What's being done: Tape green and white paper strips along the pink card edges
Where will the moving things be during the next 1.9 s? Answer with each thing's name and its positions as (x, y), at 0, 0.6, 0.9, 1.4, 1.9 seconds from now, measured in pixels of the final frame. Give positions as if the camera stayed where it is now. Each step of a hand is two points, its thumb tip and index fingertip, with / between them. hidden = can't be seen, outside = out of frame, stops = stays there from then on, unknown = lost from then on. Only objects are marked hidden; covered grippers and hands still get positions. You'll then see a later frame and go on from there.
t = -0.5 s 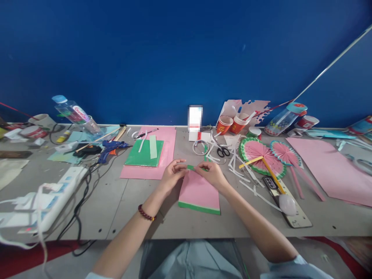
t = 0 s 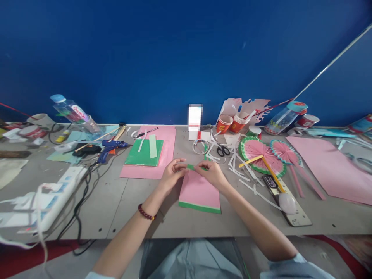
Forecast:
right hand: (195, 167)/(197, 172) (195, 167)/(197, 172) (194, 168)/(196, 173) (202, 163)/(207, 172) (195, 166)/(196, 168)

